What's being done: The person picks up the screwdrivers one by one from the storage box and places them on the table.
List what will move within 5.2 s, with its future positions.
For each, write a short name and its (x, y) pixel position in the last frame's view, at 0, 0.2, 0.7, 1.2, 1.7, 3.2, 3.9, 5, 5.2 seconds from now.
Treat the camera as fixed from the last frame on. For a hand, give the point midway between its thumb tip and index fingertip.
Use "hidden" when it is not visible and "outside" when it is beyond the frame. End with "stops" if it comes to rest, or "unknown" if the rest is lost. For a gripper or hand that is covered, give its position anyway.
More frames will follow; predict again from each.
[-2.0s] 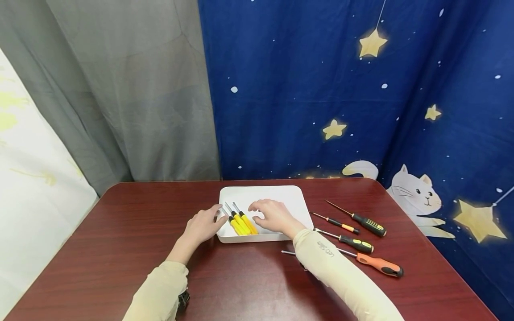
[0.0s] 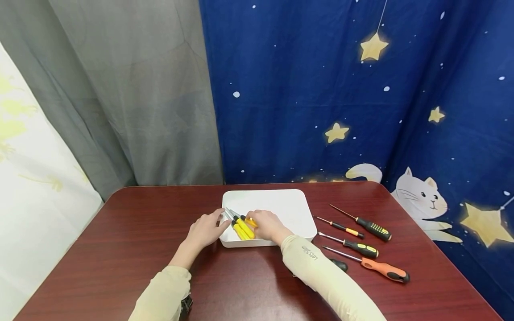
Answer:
yellow-handled screwdriver with black collar: (247, 220) (247, 220) (258, 217) (270, 211) (277, 208) (276, 221) (264, 244) (251, 262) (250, 262)
right hand: (246, 225) (246, 224) (257, 220) (271, 214) (278, 212) (277, 225) (268, 246) (254, 264) (253, 265)

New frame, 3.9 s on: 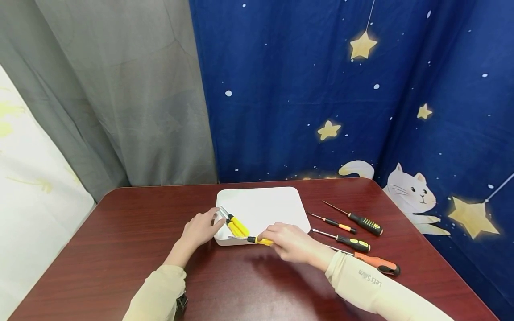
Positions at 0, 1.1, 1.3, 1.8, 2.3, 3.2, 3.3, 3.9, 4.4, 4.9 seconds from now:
yellow-handled screwdriver with black collar: (258, 241) (245, 259) (244, 260) (242, 261) stops
right hand: (261, 243) (248, 261) (247, 262) (244, 263) (244, 264) (244, 265) (244, 265) (243, 267) (243, 263) (243, 236)

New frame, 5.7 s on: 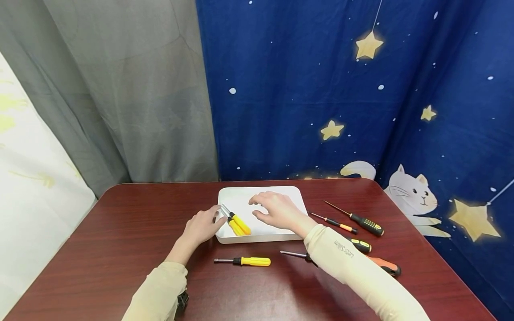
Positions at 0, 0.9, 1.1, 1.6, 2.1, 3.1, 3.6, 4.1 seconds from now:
right hand: (247, 210) (245, 206) (244, 206) (239, 212) (236, 217) (233, 222) stops

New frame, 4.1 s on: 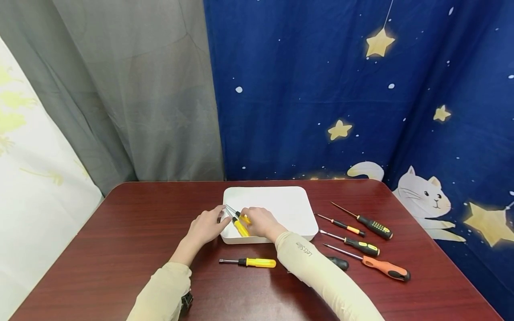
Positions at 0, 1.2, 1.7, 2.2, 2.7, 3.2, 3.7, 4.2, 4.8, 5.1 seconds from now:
yellow-handled screwdriver with black collar: (243, 218) (251, 212) (255, 212) (258, 212) (267, 214) (279, 212) (291, 212) (306, 210) (322, 216) (326, 217)
right hand: (239, 222) (251, 216) (255, 216) (258, 216) (269, 219) (279, 217) (293, 217) (308, 216) (324, 222) (328, 224)

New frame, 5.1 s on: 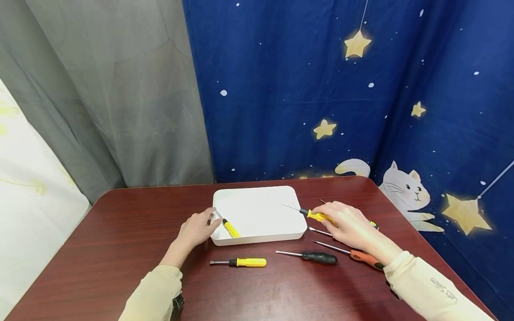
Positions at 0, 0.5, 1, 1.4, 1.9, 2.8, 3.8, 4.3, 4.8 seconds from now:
yellow-handled screwdriver with black collar: (308, 213) (314, 222) (319, 232) (323, 245) (321, 259) (316, 270) stops
right hand: (312, 219) (318, 228) (324, 238) (327, 251) (326, 264) (319, 275) (319, 275) (320, 272) (314, 261)

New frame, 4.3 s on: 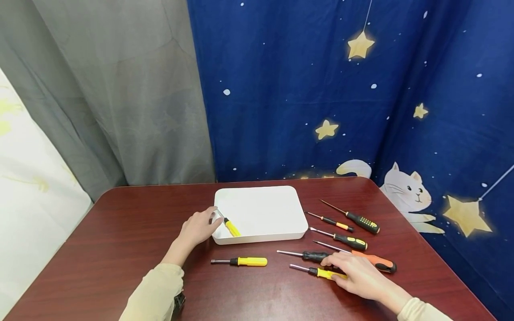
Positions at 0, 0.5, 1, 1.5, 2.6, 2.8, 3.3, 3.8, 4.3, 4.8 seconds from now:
right hand: (322, 273) (316, 262) (303, 245) (287, 232) (250, 216) (246, 215) (236, 219) (229, 224) (225, 225) (221, 227)

